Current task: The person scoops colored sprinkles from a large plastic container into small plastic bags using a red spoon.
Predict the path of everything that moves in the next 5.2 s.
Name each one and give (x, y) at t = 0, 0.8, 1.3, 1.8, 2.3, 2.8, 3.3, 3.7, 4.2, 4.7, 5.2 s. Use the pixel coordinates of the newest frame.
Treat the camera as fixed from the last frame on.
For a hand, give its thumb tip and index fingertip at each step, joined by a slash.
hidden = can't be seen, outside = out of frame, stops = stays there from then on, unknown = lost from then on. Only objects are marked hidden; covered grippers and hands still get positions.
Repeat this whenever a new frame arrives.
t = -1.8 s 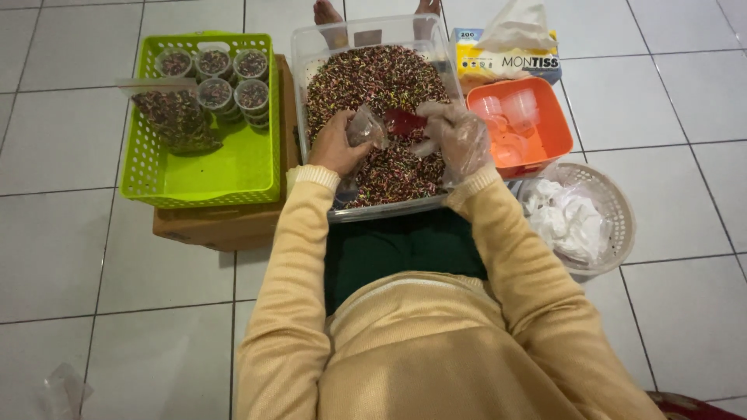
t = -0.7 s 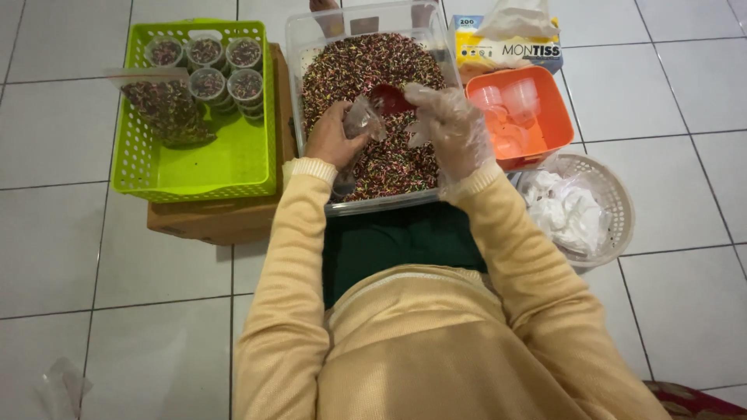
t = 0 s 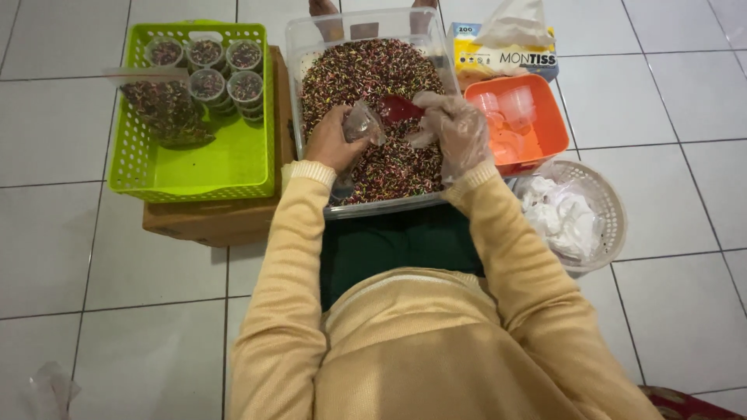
red plastic spoon: (400, 110) (400, 119) (397, 109) (398, 102) (393, 115) (399, 108) (406, 110) (404, 129) (399, 104) (404, 106) (407, 112)
right hand: (420, 110)/(410, 99) (424, 119)/(414, 109) (422, 112)/(419, 90) (430, 105)/(414, 99) (408, 118)/(399, 110) (427, 115)/(415, 103) (429, 110)/(420, 104) (416, 131)/(406, 121) (426, 107)/(418, 97) (411, 103)/(421, 112) (429, 114)/(417, 107)

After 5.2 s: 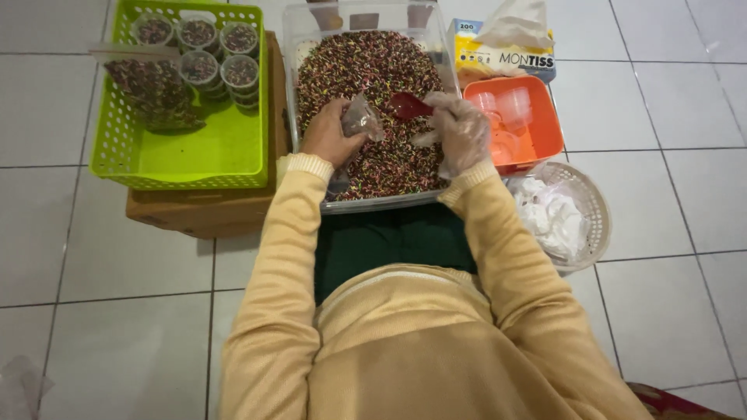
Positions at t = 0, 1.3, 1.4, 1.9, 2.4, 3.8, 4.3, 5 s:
red plastic spoon: (409, 106) (401, 101) (390, 106) (415, 112) (391, 107) (405, 104) (404, 116) (406, 110)

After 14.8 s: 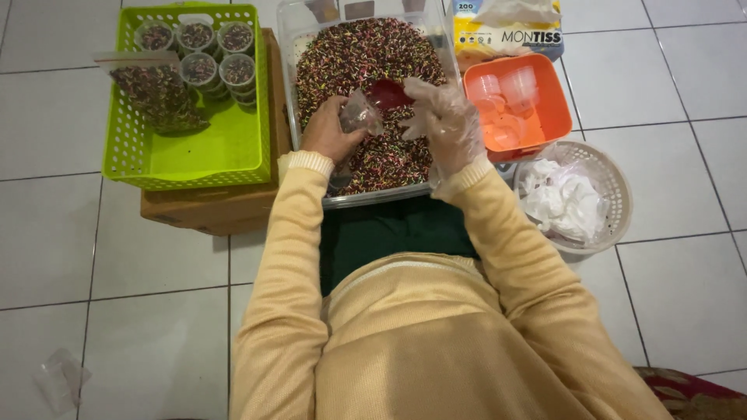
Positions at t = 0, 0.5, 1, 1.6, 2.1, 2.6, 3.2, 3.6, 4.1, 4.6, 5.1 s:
red plastic spoon: (390, 94) (397, 109) (395, 96) (399, 111) (401, 102) (398, 111) (403, 100) (400, 110) (400, 98) stops

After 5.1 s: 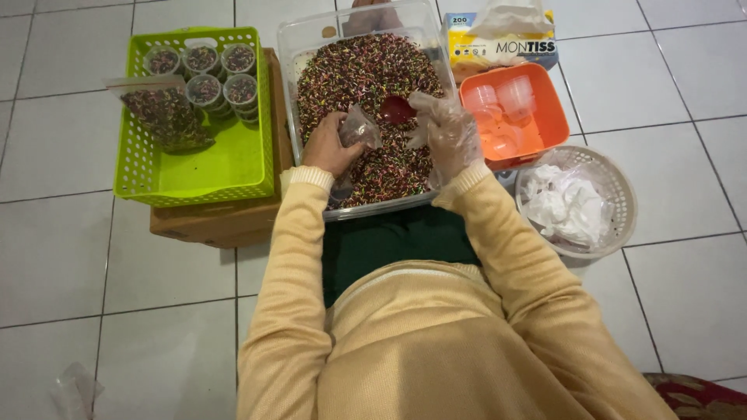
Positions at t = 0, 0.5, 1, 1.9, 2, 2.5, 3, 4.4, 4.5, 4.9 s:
red plastic spoon: (398, 110) (397, 112) (399, 117) (401, 117) (397, 117) (375, 105) (390, 103) (375, 84) (384, 85) (388, 102)
left hand: (366, 148)/(347, 119) (365, 148)/(347, 119) (367, 148)/(348, 119) (368, 143)/(349, 116) (368, 142)/(349, 115) (366, 140)/(350, 106) (362, 142)/(364, 111) (359, 135)/(355, 111) stops
right hand: (423, 109)/(410, 98) (419, 109)/(404, 101) (417, 116)/(406, 106) (425, 119)/(409, 103) (422, 117)/(412, 106) (404, 105)/(390, 103) (405, 98)/(397, 94) (408, 81)/(392, 80) (419, 82)/(403, 79) (418, 97)/(403, 93)

